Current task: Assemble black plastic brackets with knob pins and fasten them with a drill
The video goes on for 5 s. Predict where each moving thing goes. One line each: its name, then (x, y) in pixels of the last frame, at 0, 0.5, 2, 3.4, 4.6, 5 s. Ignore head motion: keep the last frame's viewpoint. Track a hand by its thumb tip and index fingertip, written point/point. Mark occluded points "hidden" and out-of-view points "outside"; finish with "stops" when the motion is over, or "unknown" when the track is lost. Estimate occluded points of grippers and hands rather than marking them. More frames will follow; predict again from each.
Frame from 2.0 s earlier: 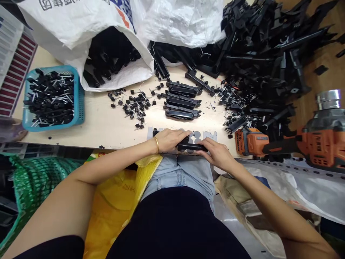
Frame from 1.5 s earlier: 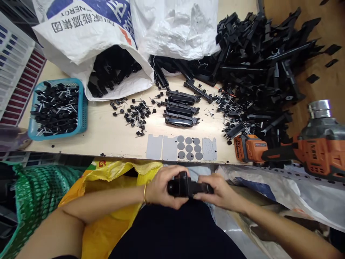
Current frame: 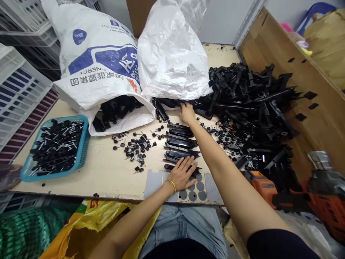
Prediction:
black folding plastic bracket: hidden hidden (206, 189) (185, 189) (184, 189) (187, 202)
left hand: (196, 179)/(197, 163) (191, 179)/(194, 168) (170, 188)/(171, 184) (177, 186)/(176, 178) (181, 184)/(182, 178) (180, 194)/(191, 189)
right hand: (182, 110)/(181, 103) (189, 103)/(191, 103) (211, 194)/(217, 181) (184, 194)/(181, 180) (184, 197)/(182, 180) (210, 138)/(210, 134)

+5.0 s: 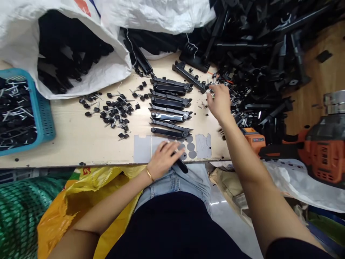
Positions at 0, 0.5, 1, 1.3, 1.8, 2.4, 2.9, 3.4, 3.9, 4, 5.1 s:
black folding plastic bracket: (178, 161) (165, 145) (169, 147) (176, 154) (180, 159) (181, 161) (182, 165) (184, 166) (184, 162) (182, 161) (170, 144)
black forked plastic arm: (190, 77) (210, 128) (205, 143) (207, 140) (197, 138) (196, 142) (199, 150) (200, 155) (201, 154) (202, 153) (191, 152)
left hand: (172, 155)/(183, 150) (166, 145)/(164, 139) (173, 149)/(169, 144) (180, 155)/(178, 157) (179, 165)/(177, 156) (179, 166)/(178, 160) (174, 167)/(177, 164) (176, 168)/(179, 164) (175, 164)/(178, 162) (174, 160)/(177, 158) (176, 146)/(181, 140)
right hand: (207, 94)/(207, 90) (224, 121)/(220, 120) (197, 150)/(207, 157) (200, 147)/(203, 149) (186, 144)/(185, 149) (185, 146)/(182, 153) (189, 150)/(189, 160) (191, 152)/(190, 162) (192, 150)/(190, 159) (191, 150)/(189, 158) (211, 119)/(207, 116)

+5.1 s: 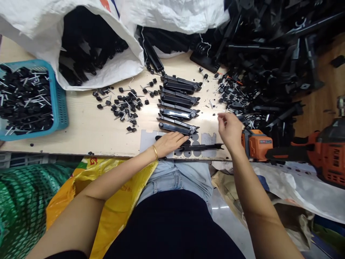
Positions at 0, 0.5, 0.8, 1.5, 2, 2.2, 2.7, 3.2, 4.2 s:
black folding plastic bracket: (175, 141) (172, 141) (172, 141) (172, 140) (173, 140) (173, 139) (176, 141) (183, 155) (174, 164)
black forked plastic arm: (204, 147) (204, 147) (204, 147) (201, 150) (201, 149) (201, 148) (200, 149) (202, 137) (200, 142)
black knob pin: hidden (221, 114) (201, 139) (188, 140) hidden hidden hidden hidden hidden
black knob pin: hidden hidden (136, 107) (154, 134) (155, 136) (154, 137) hidden hidden hidden
left hand: (181, 143)/(187, 138) (139, 111)/(141, 103) (139, 111)/(141, 107) (157, 134)/(155, 132) (159, 140)/(157, 137) (158, 140)/(157, 138) (164, 149)/(168, 140) (184, 165)/(180, 160) (174, 151)/(184, 154)
right hand: (217, 119)/(214, 116) (225, 109)/(228, 106) (201, 138)/(203, 135) (189, 145)/(184, 140) (188, 150)/(190, 140) (189, 148)/(188, 138) (189, 148)/(186, 138) (191, 135)/(185, 146) (185, 139)/(179, 151)

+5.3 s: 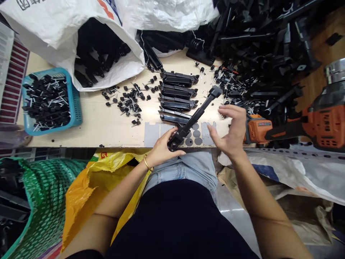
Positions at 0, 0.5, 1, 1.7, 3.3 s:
black folding plastic bracket: (181, 135) (183, 162) (184, 150) (176, 164) (175, 135)
black forked plastic arm: (201, 110) (194, 161) (192, 149) (188, 164) hidden
left hand: (187, 152)/(179, 129) (177, 171)/(179, 152) (181, 158)/(178, 145) (173, 173)/(174, 151) (192, 140)/(192, 135)
right hand: (207, 126)/(216, 111) (193, 162)/(201, 157) (195, 150)/(198, 147) (184, 166)/(195, 168) (288, 139)/(292, 129)

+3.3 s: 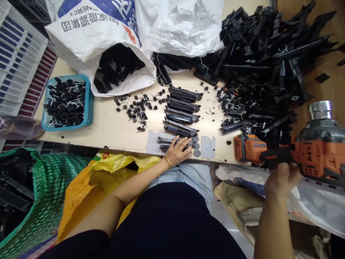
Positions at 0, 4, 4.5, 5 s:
orange cordless drill: (292, 152) hidden (239, 99) (230, 104)

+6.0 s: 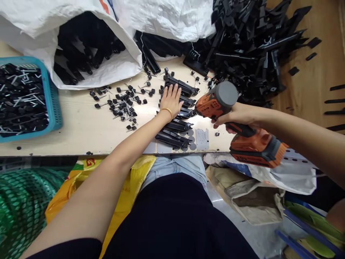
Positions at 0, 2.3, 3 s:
orange cordless drill: (236, 122) (274, 152) (277, 136)
left hand: (185, 100)/(183, 85) (188, 149)/(185, 144) (188, 155)/(183, 151)
right hand: (209, 126)/(210, 119) (256, 148)/(254, 139) (251, 146)/(259, 144)

